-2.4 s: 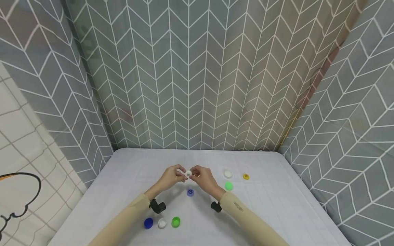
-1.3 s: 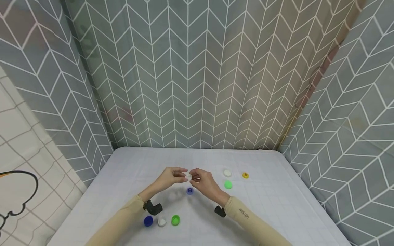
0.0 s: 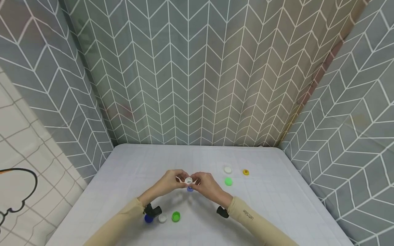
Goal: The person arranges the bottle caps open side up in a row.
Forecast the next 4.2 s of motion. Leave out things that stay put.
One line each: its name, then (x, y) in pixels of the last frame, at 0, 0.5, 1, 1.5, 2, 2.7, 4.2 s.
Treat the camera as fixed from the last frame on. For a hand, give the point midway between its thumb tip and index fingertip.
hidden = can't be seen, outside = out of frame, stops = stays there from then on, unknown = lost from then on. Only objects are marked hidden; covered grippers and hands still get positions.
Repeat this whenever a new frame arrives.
white bottle cap with inner marking: (188, 181) (188, 198) (187, 210) (187, 215) (187, 219) stops
left hand: (187, 185) (186, 202) (186, 215) (185, 220) (187, 204) (185, 187) (187, 189)
right hand: (186, 185) (188, 202) (188, 214) (187, 219) (192, 205) (194, 184) (190, 188)

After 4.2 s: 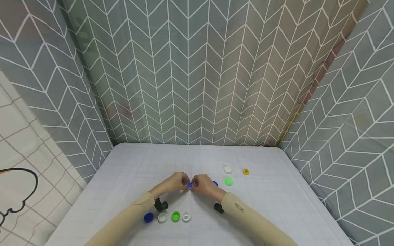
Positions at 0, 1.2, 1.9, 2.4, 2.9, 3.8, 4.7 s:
translucent lavender bottle cap: (190, 185) (195, 174) (198, 178) (198, 174) (198, 172) (198, 176) (202, 188)
left hand: (187, 189) (194, 177) (196, 181) (195, 176) (194, 172) (196, 179) (200, 193)
right hand: (190, 188) (195, 176) (197, 179) (198, 176) (197, 175) (197, 176) (201, 193)

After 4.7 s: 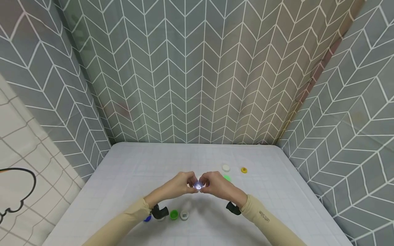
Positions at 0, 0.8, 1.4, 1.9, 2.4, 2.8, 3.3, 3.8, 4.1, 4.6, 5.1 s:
translucent lavender bottle cap: (198, 185) (198, 209) (197, 214) (196, 214) (198, 213) (196, 216) stops
left hand: (196, 190) (195, 213) (195, 219) (195, 220) (197, 218) (198, 205) (198, 190) (196, 178) (196, 177) (198, 179) (200, 181)
right hand: (198, 190) (199, 212) (197, 218) (198, 219) (199, 218) (197, 205) (203, 191) (207, 177) (208, 174) (204, 178) (203, 181)

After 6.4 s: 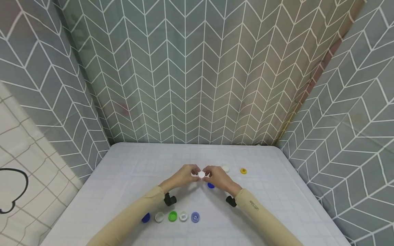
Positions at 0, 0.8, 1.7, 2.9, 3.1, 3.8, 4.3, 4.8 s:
plain white bottle cap: (201, 174) (203, 172) (202, 171) (204, 176) (206, 181) (207, 206) (207, 213) (207, 215)
left hand: (199, 178) (201, 175) (199, 173) (201, 180) (202, 185) (205, 210) (205, 216) (206, 218)
right hand: (201, 178) (203, 174) (203, 173) (203, 179) (204, 184) (207, 212) (208, 219) (207, 220)

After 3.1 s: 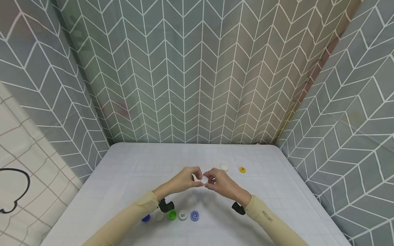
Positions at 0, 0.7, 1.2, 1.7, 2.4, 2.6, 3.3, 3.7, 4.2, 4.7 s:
plain white bottle cap: (204, 180) (206, 204) (206, 212) stops
blue bottle cap: (210, 183) (210, 183) (210, 183) (210, 183) (210, 183) (210, 183) (210, 183) (210, 183) (209, 180) (208, 170)
left hand: (201, 184) (204, 208) (204, 215) (205, 216) (204, 199) (205, 193) (205, 185) (207, 186) (207, 184) (207, 174)
right hand: (202, 183) (206, 210) (207, 217) (206, 218) (209, 201) (212, 194) (213, 184) (211, 187) (210, 183) (208, 173)

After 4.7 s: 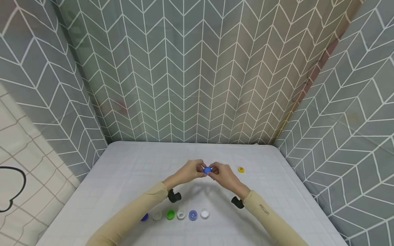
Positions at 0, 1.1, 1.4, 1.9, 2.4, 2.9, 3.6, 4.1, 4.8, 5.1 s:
blue bottle cap: (207, 169) (208, 169) (208, 169) (212, 175) (218, 193) (218, 203) (216, 209) stops
left hand: (205, 174) (204, 170) (207, 169) (211, 178) (218, 199) (216, 209) (217, 215) (220, 200) (220, 175) (220, 173)
right hand: (207, 173) (208, 173) (208, 172) (211, 178) (219, 198) (219, 209) (220, 214) (220, 200) (231, 174) (231, 174)

